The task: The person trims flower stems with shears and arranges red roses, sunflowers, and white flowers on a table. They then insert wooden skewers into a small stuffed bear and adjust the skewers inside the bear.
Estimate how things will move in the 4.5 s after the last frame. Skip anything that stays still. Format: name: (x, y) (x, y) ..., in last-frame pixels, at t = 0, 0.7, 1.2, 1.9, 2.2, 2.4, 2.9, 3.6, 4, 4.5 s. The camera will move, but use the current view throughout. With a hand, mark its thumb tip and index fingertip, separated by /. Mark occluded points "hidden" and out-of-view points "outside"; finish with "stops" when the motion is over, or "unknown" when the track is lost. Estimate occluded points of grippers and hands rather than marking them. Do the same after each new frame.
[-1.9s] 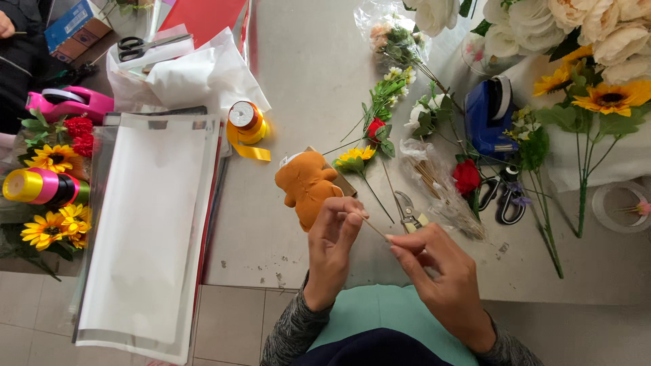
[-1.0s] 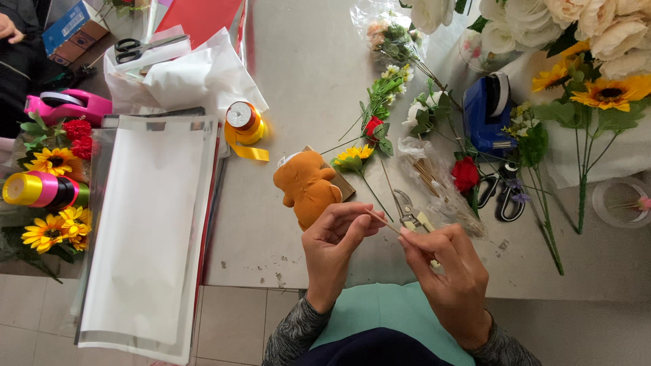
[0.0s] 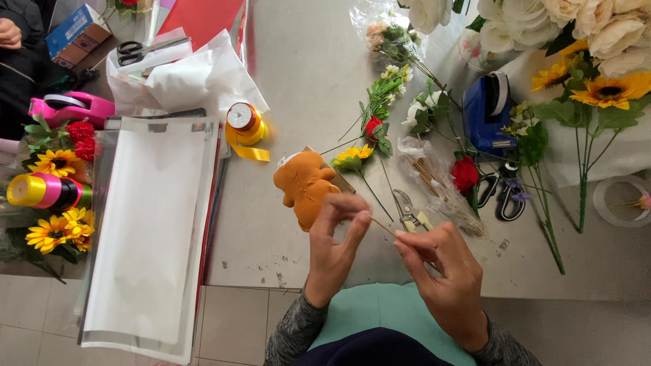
orange stuffed bear: (306, 186) (306, 186) (306, 186) (306, 186) (306, 186) (305, 187) (310, 197) (311, 202) (315, 201) (326, 200)
wooden skewer: (389, 231) (385, 230) (384, 233) (386, 232) (395, 214) (378, 226) (371, 222) (367, 228) (369, 227) (378, 227)
left hand: (364, 213)/(363, 217) (355, 216)/(358, 219) (356, 217)/(355, 221) (362, 231)/(365, 232) (290, 197)/(269, 181) (305, 190)/(269, 179) (325, 215)/(294, 195) (332, 222)/(294, 204) (342, 225)/(294, 207) (358, 226)/(313, 202)
right hand: (399, 245)/(400, 237) (397, 244)/(401, 237) (394, 247)/(397, 236) (396, 241)/(392, 237) (404, 227)/(400, 222) (383, 236)/(382, 228) (384, 237)/(373, 215) (384, 247)/(375, 224) (386, 245)/(377, 222) (387, 244)/(383, 228)

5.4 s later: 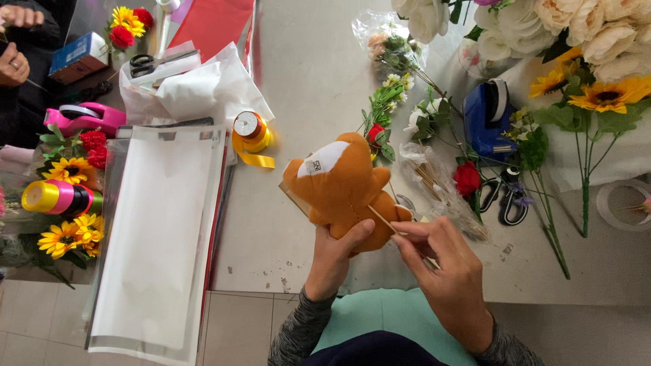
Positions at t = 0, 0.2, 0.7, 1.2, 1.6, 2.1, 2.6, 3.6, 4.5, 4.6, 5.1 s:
orange stuffed bear: (342, 189) (342, 195) (351, 207) (387, 195) (379, 211) (379, 213) (387, 219) (406, 226) (409, 225) (412, 225) (415, 227)
wooden skewer: (392, 228) (395, 227) (391, 229) (420, 222) (405, 235) (420, 247) (422, 252) (436, 253) (439, 255) (441, 256) (446, 262)
left hand: (370, 222)/(360, 198) (374, 225)/(363, 206) (384, 233)/(384, 218) (367, 237)/(344, 191) (382, 224)/(346, 183) (367, 224)/(335, 202) (383, 241)/(347, 210) (396, 251)/(370, 231) (386, 242)/(380, 234) (387, 244)/(383, 237) (388, 270)/(377, 238)
right hand: (397, 240)/(396, 225) (398, 238)/(400, 232) (394, 239)/(398, 235) (418, 228)/(422, 222) (406, 244)/(409, 233) (419, 255)/(426, 248) (415, 251)/(422, 246) (427, 246)/(429, 245) (431, 246)/(435, 249) (432, 248)/(435, 250) (436, 253)/(442, 251)

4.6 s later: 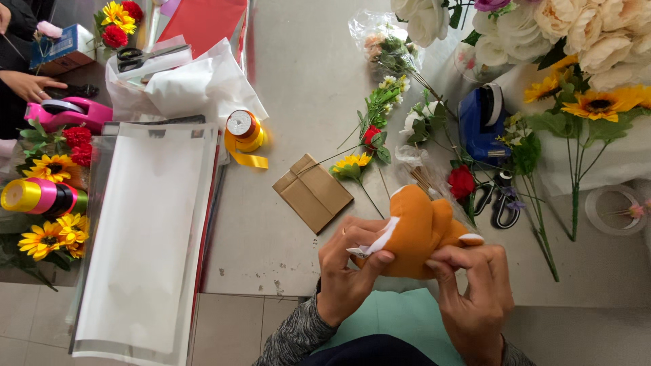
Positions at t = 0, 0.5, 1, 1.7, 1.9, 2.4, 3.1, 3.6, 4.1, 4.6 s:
orange stuffed bear: (417, 234) (419, 235) (415, 234) (418, 237) (414, 237) (409, 238) (406, 235) (402, 233) (405, 232) (400, 246)
left hand: (391, 252)/(385, 244) (393, 280)/(380, 245) (383, 254)/(374, 239) (400, 264)/(387, 252) (394, 261)/(385, 254) (394, 266)/(381, 258) (392, 260)/(378, 255) (387, 254)/(381, 249) (391, 260)/(379, 253) (392, 278)/(379, 264)

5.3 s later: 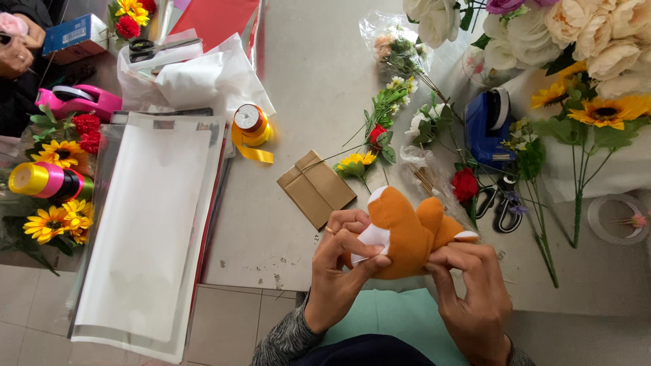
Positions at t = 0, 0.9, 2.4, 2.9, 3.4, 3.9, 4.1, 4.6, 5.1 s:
orange stuffed bear: (405, 234) (407, 235) (400, 241) stops

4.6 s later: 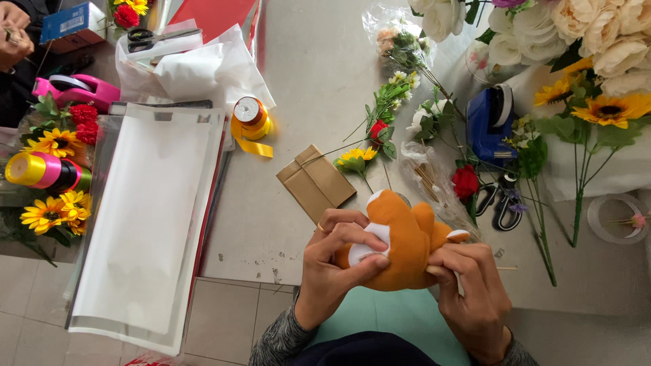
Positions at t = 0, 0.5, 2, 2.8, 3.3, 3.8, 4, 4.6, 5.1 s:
orange stuffed bear: (398, 242) (399, 239) (398, 242) (400, 244) (402, 249) (388, 236) (381, 236) (387, 231) (390, 235)
wooden skewer: (445, 266) (444, 263) (444, 266) (443, 267) (441, 270) (435, 253) (429, 257) (432, 257) (435, 259)
left hand: (387, 257)/(379, 246) (394, 263)/(383, 249) (390, 265)/(381, 251) (392, 267)/(385, 254) (396, 271)/(387, 256) (380, 243)/(373, 232) (372, 240)/(367, 232) (380, 246)/(371, 233) (383, 252)/(374, 239)
right hand: (435, 263)/(433, 257) (441, 259)/(438, 254) (436, 265)/(435, 260) (433, 262)/(434, 260) (432, 264)/(431, 262) (417, 251)/(419, 244) (409, 262)/(412, 245) (420, 251)/(424, 250) (421, 255)/(423, 253)

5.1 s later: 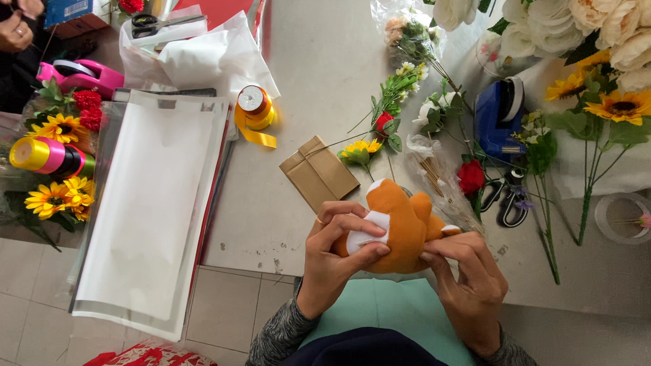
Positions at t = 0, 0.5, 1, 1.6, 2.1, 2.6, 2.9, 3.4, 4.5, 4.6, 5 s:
orange stuffed bear: (394, 229) (394, 231) (399, 240) (388, 226) (390, 220) (393, 225) (401, 232) (404, 237) (327, 165) stops
wooden skewer: (438, 254) (438, 253) (439, 263) (433, 250) (435, 247) (436, 249) (440, 254) (443, 262) (447, 246) (439, 239) (410, 226)
left hand: (386, 246)/(377, 232) (390, 251)/(380, 235) (394, 260)/(386, 244) (377, 232)/(366, 226) (377, 226)/(370, 223) (386, 235)/(377, 225) (394, 244)/(385, 233) (401, 255)/(389, 242) (299, 151)/(285, 139) (299, 150)/(287, 137) (404, 215)/(408, 211)
right hand: (424, 250)/(427, 248) (426, 250)/(425, 245) (430, 254)/(424, 255) (422, 249)/(423, 247) (422, 243)/(424, 240) (424, 244)/(427, 240) (430, 246)/(432, 247) (434, 254)/(438, 256) (454, 242)/(444, 242) (447, 241)/(436, 242) (420, 237)/(409, 241)

